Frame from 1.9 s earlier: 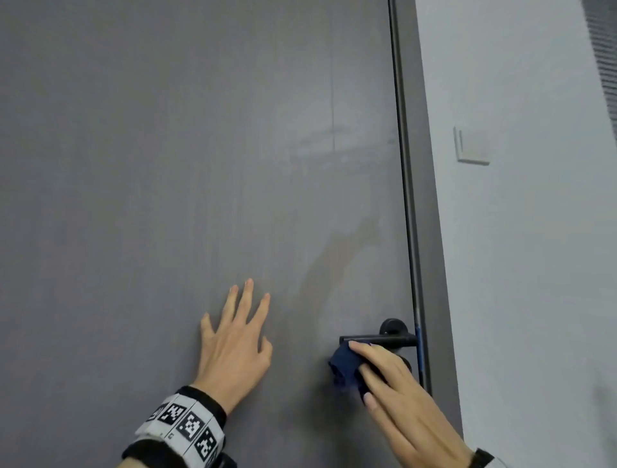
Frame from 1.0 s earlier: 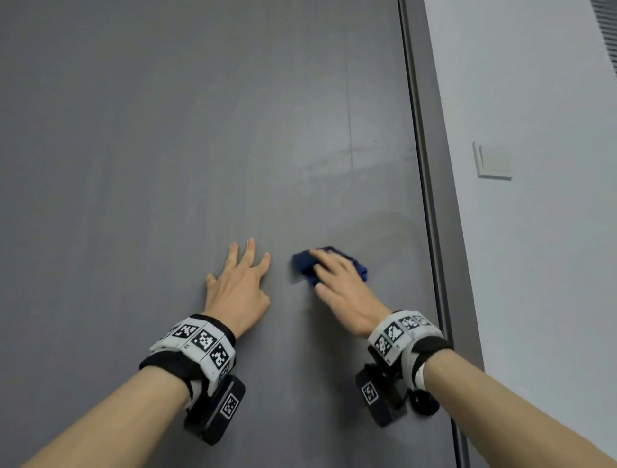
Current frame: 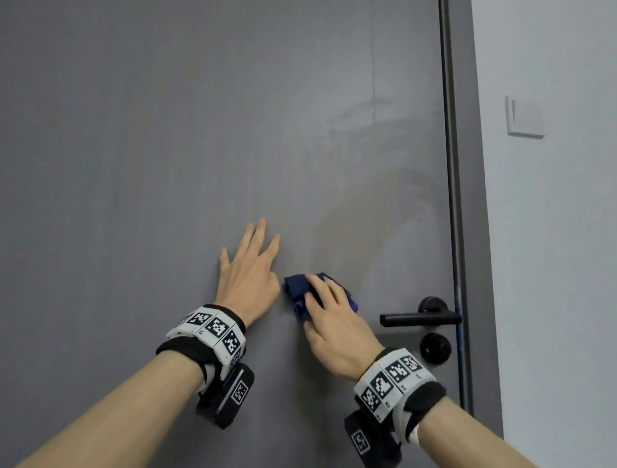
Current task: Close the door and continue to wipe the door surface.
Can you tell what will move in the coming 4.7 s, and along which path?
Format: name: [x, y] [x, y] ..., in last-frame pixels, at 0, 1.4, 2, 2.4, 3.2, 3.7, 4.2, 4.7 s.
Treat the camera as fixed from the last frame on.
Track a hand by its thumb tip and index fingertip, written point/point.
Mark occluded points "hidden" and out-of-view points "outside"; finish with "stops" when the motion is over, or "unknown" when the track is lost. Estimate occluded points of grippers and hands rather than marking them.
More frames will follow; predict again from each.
blue cloth: [313, 293] outside [387, 378] outside [338, 466] outside outside [463, 440]
left hand: [265, 273]/[276, 233] [340, 387]/[355, 366] [306, 395]/[311, 346] [290, 426]/[306, 370] [217, 456]/[231, 401] outside/[204, 410] [306, 458]/[319, 405] [403, 337]/[397, 341]
right hand: [309, 317]/[306, 301] [465, 457]/[470, 453] [400, 402]/[392, 377] outside outside/[340, 458] outside outside [477, 454]/[465, 431]

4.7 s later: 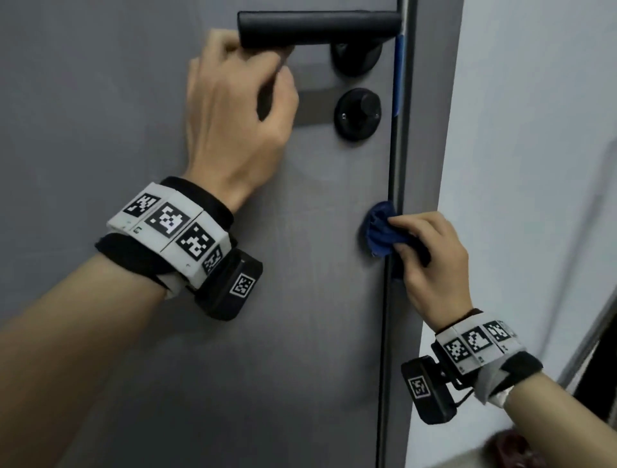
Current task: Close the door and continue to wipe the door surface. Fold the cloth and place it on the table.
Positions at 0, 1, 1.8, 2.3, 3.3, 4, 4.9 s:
blue cloth: [388, 234] outside hidden hidden hidden hidden hidden
black door lever handle: [320, 27] [324, 51] hidden hidden hidden hidden hidden
left hand: [287, 69]/[285, 91] outside/[278, 10] unknown
right hand: [402, 245]/[391, 223] outside unknown

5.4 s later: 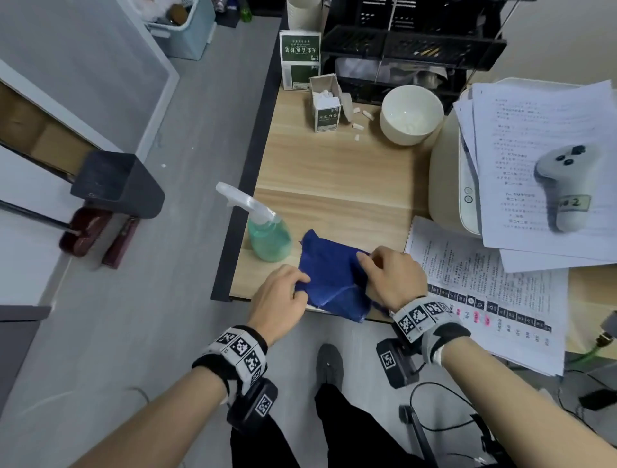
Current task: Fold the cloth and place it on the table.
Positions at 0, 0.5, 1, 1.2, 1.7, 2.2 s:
blue cloth: [334, 276] [342, 262] [354, 205] [344, 267] [341, 278] [340, 269]
left hand: [298, 293]/[308, 282] [325, 250]/[316, 265] [330, 206]/[326, 229] [322, 267]/[312, 292] [323, 309]/[320, 298] [314, 291]/[317, 286]
right hand: [358, 253]/[371, 270] [367, 244]/[372, 263] [392, 188]/[396, 213] [371, 264]/[381, 286] [349, 318]/[361, 283] [362, 287]/[357, 286]

